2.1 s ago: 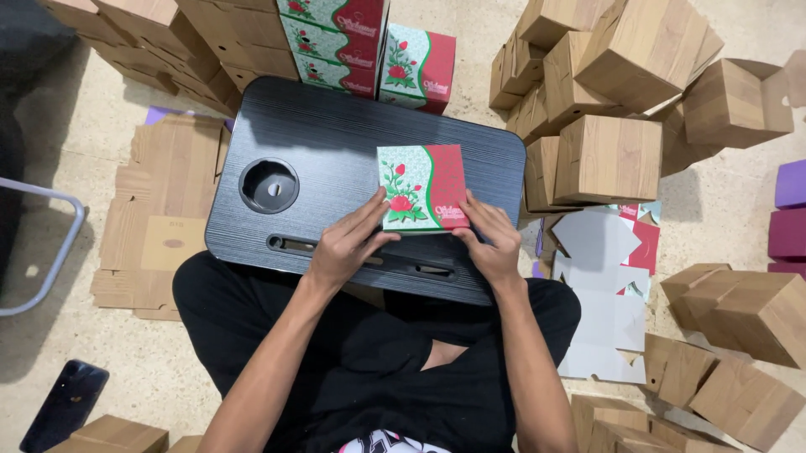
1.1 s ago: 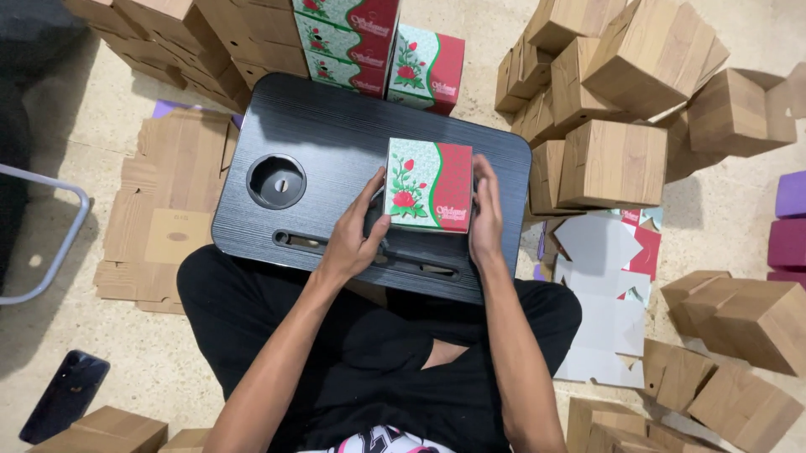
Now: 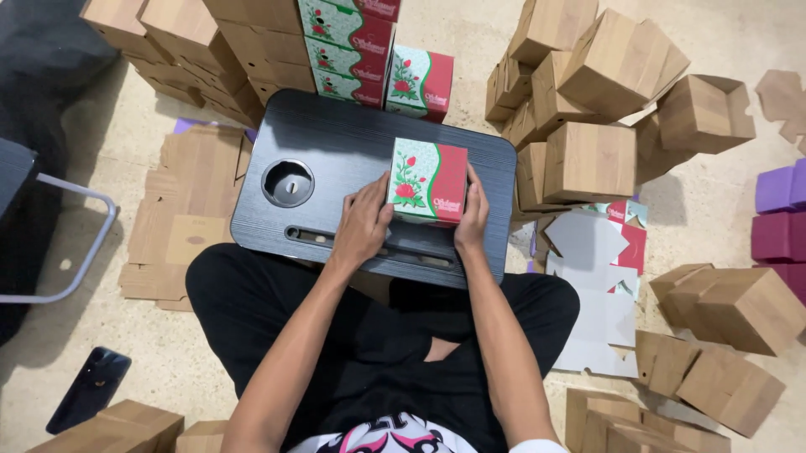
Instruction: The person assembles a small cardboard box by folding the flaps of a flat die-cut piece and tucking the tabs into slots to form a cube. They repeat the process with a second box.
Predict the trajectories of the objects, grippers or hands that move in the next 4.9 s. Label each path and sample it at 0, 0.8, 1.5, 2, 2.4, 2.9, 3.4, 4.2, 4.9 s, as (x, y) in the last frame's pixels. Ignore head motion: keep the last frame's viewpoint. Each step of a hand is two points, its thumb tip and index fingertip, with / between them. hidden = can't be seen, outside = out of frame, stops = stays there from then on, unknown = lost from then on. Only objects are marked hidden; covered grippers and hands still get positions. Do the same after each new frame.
red and green floral box: (428, 180) (426, 175) (447, 64) (435, 72) (430, 63) (431, 47) stops
flat floral die-cut box blank: (592, 292) (592, 292) (592, 292) (592, 292) (592, 292) (592, 292) (592, 292) (606, 282) (667, 291)
left hand: (393, 207)/(390, 174) (384, 203)/(390, 174) (392, 200)/(397, 175) (398, 199)/(399, 192) (399, 202)/(398, 196) (402, 208)/(403, 202) stops
right hand: (473, 189)/(463, 165) (454, 195)/(456, 177) (486, 66)/(480, 74) (476, 74)/(469, 77) (483, 68)/(469, 68) (550, 237)/(520, 226) (549, 337)/(557, 323) (586, 311)/(587, 312) (744, 338)/(729, 333)

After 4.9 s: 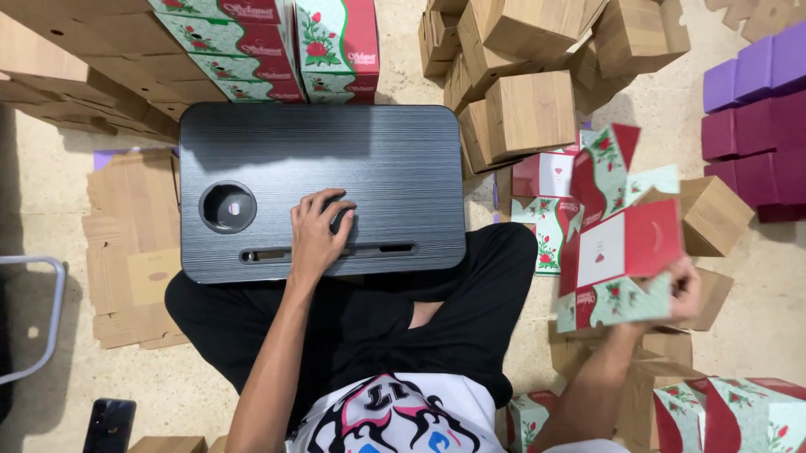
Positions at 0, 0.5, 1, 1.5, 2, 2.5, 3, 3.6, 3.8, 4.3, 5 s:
flat floral die-cut box blank: (617, 233) (503, 231) (358, 229) (362, 240) (364, 235) (361, 234) (367, 234) (369, 234) (366, 234) (367, 232) (621, 293)
flat floral die-cut box blank: (617, 239) (513, 230) (365, 230) (371, 240) (375, 237) (372, 237) (376, 237) (378, 236) (375, 237) (361, 237) (381, 234)
left hand: (351, 214)/(354, 208) (332, 216)/(345, 198) (307, 187)/(313, 175) (330, 198)/(331, 185) (320, 192)/(333, 199) (321, 188)/(335, 186) (329, 201)/(314, 169) (326, 199)/(319, 175) (321, 194)/(315, 170) (317, 193)/(298, 163) (324, 191)/(326, 193)
right hand: (686, 265)/(673, 262) (521, 336)/(517, 329) (340, 287)/(336, 297) (338, 150)/(338, 119) (316, 217)/(311, 141) (318, 206)/(314, 141) (320, 186)/(319, 133) (318, 191)/(315, 136) (323, 182)/(319, 137) (353, 175)/(355, 185) (641, 214)/(642, 209)

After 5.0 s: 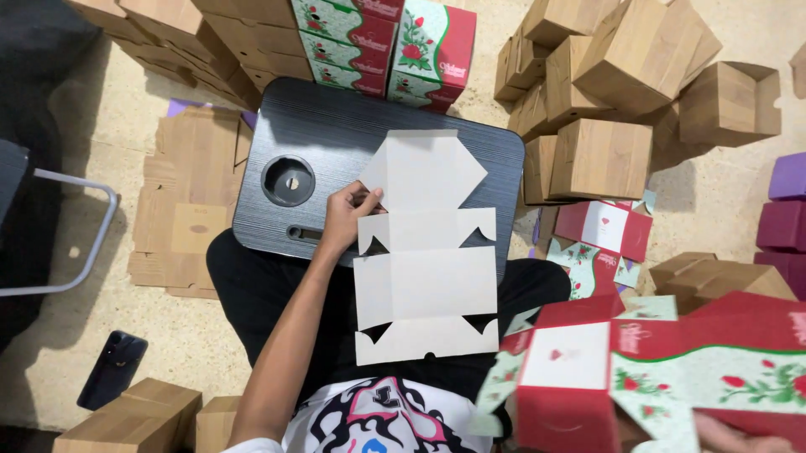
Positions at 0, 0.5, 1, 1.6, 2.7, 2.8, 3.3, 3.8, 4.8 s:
flat floral die-cut box blank: (649, 365) (686, 330) (720, 298) (614, 319) (606, 317) stops
flat floral die-cut box blank: (424, 247) (425, 247) (427, 246) (423, 247) (405, 257) (404, 258) (402, 258) (403, 258) (409, 260)
left hand: (380, 192)/(381, 194) (381, 189)/(381, 192) (381, 191)/(384, 190) (380, 194)/(377, 172) (399, 184)/(388, 137) (403, 184)/(388, 140) (410, 174)/(394, 141) (410, 176)/(396, 141) (387, 176)/(394, 155)

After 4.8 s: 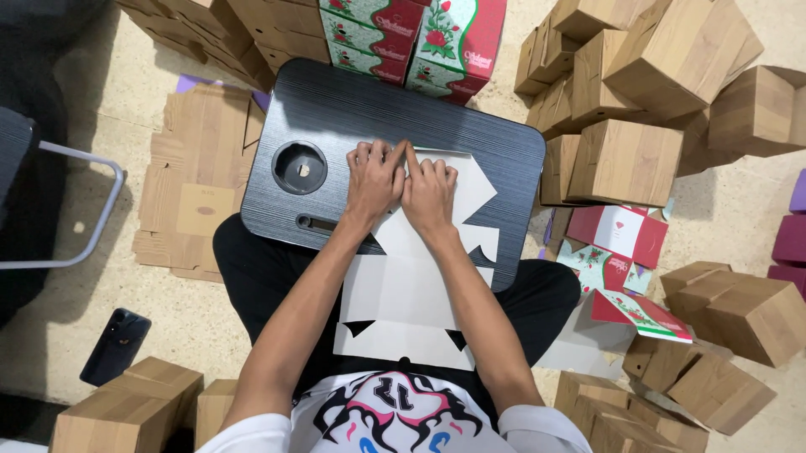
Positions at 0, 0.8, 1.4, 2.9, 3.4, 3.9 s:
left hand: (398, 168)/(406, 146) (406, 164)/(405, 151) (417, 169)/(415, 154) (442, 188)/(454, 161) (464, 211)/(468, 180) (461, 212)/(469, 182)
right hand: (412, 177)/(406, 145) (430, 179)/(434, 156) (458, 180)/(460, 160) (497, 188)/(481, 166) (500, 188)/(481, 175) (492, 186)/(492, 174)

